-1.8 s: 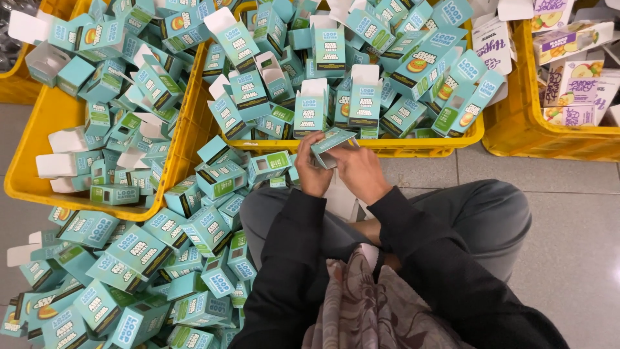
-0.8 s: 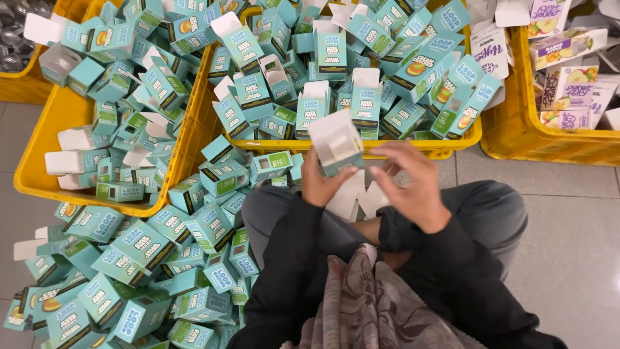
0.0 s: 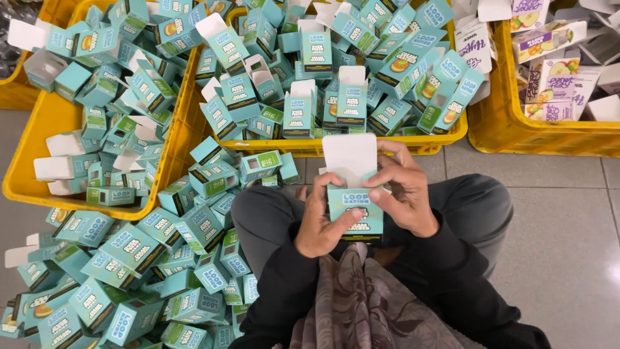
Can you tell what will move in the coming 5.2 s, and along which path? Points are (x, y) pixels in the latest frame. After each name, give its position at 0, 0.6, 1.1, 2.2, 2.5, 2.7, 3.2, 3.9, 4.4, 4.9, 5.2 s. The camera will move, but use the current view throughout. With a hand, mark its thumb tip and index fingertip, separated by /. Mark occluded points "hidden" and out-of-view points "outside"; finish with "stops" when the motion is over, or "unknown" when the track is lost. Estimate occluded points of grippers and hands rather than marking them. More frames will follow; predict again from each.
teal carton box: (354, 206) (348, 182) (349, 184) (336, 184) (342, 184) (352, 184) (360, 196) (277, 191) (189, 221) (207, 207) (207, 207)
left hand: (363, 213)/(344, 186) (358, 192)/(332, 153) (366, 209)/(332, 153) (363, 201)/(307, 152) (366, 199)/(312, 152) (377, 207)/(328, 151) (365, 189)/(350, 170) (280, 190)/(253, 175) (174, 214)/(133, 206) (304, 122)/(274, 103) (316, 121)/(285, 102)
right hand: (370, 191)/(367, 188) (358, 183)/(363, 162) (357, 174)/(349, 154) (348, 180)/(345, 162) (348, 177)/(350, 167) (359, 178)/(360, 170) (368, 177)/(364, 172) (349, 198)/(353, 169) (356, 217)/(353, 201) (374, 197)/(372, 186) (368, 205)/(363, 194)

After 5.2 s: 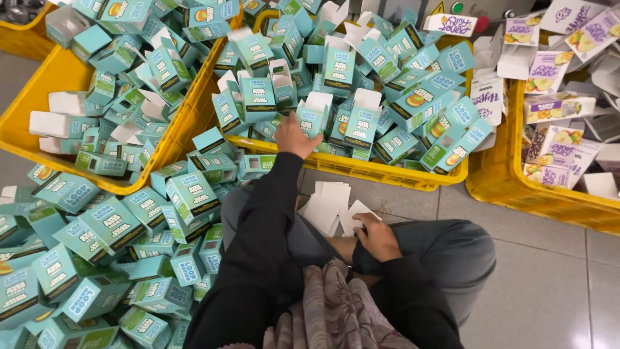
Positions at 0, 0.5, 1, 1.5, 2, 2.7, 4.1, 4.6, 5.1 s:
teal carton box: (311, 118) (305, 122) (277, 137) (315, 145) (308, 142) stops
left hand: (320, 137)/(292, 114) (315, 140)/(288, 123) (313, 151)/(269, 134) (335, 158)/(305, 142) (331, 157)/(300, 141) (334, 158)/(303, 142) stops
right hand: (357, 230)/(353, 218) (358, 235)/(353, 222) (374, 225)/(380, 209) (372, 215)/(373, 210) (380, 210)/(386, 196) (369, 217)/(371, 193) (366, 217)/(375, 203) (366, 214)/(372, 199) (373, 207)/(372, 204)

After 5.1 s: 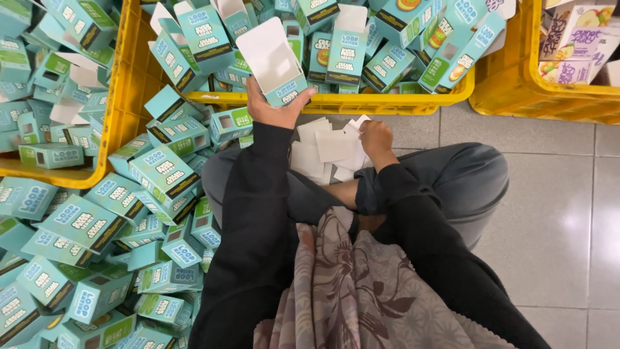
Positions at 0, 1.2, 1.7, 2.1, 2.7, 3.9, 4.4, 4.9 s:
teal carton box: (277, 72) (308, 84) (299, 86) (300, 86) (305, 90) (305, 97) (301, 77) (328, 138)
left hand: (314, 90)/(271, 70) (313, 87)/(297, 78) (299, 80)/(287, 81) (301, 93)/(288, 76) (320, 86)/(294, 77) (310, 96)/(299, 83) (337, 102)/(290, 70) (330, 129)/(316, 95)
right hand: (364, 134)/(363, 131) (316, 108)/(296, 88) (296, 109)/(293, 102) (297, 103)/(295, 97) (317, 97)/(305, 92) (300, 110)/(309, 119) (344, 96)/(345, 71) (344, 124)/(337, 106)

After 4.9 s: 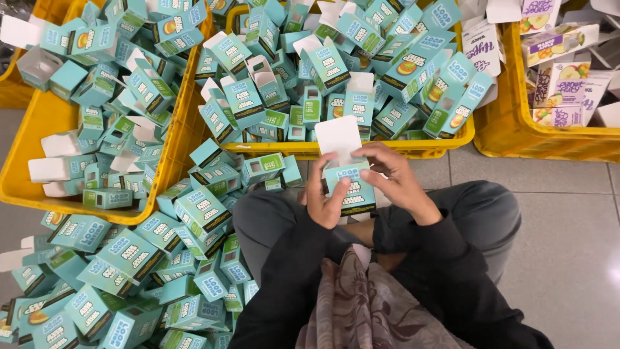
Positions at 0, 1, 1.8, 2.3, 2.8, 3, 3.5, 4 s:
teal carton box: (348, 182) (361, 170) (378, 160) (374, 170) (365, 171) (367, 177) (365, 175) (369, 186)
left hand: (349, 174)/(336, 147) (373, 190)/(343, 148) (399, 200)/(353, 135) (391, 200)/(357, 141) (390, 201)/(350, 140) (391, 203)/(355, 145) (390, 203)/(353, 143) (391, 212)/(352, 158)
right hand: (361, 171)/(355, 156) (376, 169)/(390, 119) (389, 161)/(395, 156) (384, 157)/(379, 143) (370, 177)/(365, 152) (370, 175)/(368, 155) (370, 169)/(365, 157) (374, 178)/(372, 166)

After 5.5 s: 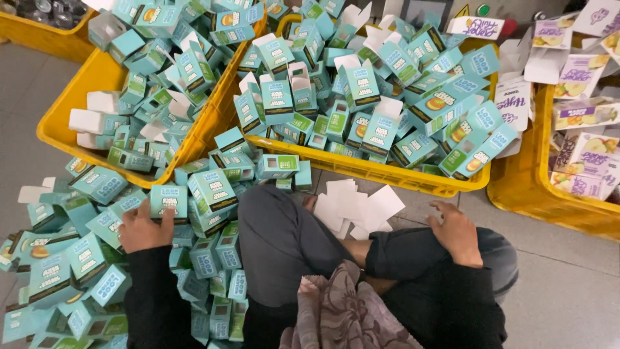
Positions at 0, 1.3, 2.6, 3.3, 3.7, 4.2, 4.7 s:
teal carton box: (361, 83) (361, 83) (328, 120) (304, 134) stops
square white card: (386, 203) (386, 203) (386, 203) (386, 203) (385, 200) (390, 204) (398, 205)
left hand: (171, 210)/(147, 201) (326, 158)/(320, 149) (345, 145)/(304, 115) (318, 145)/(290, 128) (319, 148)/(290, 131) stops
right hand: (433, 220)/(433, 203) (416, 201)/(412, 188) (337, 150)/(359, 120) (400, 215)/(405, 200) (382, 216)/(402, 196) (397, 206)/(401, 195) (399, 205)/(404, 190)

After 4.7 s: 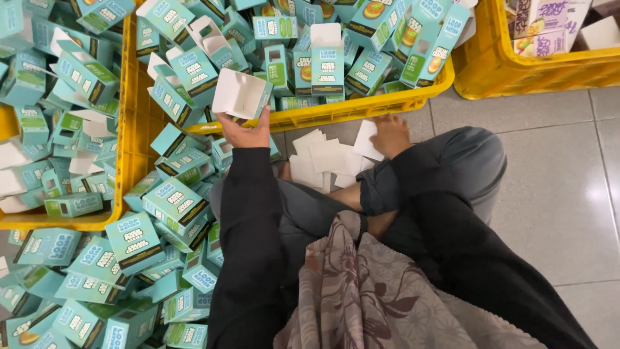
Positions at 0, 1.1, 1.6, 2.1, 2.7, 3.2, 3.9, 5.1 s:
teal carton box: (243, 96) (246, 94) (251, 97) (252, 98) (253, 98) (253, 98) (254, 96) (284, 109)
square white card: (370, 140) (358, 126) (383, 137) (383, 137) (383, 137) (383, 137) (383, 137) hidden
folded white cardboard insert: hidden hidden (344, 153) (344, 153) (349, 159) (340, 165) (346, 157) (335, 94)
left hand: (269, 108)/(224, 98) (271, 108)/(223, 97) (278, 107)/(233, 99) (276, 110)/(233, 99) (277, 113)/(240, 101) (275, 113)/(230, 99) (276, 112)/(239, 102) (275, 122)/(273, 104)
right hand: (371, 137)/(372, 119) (365, 124)/(369, 112) (346, 136)/(357, 133) (351, 151)/(357, 138) (355, 143)/(353, 148) (342, 177)/(352, 166) (347, 153)/(347, 142) (341, 110)/(342, 83)

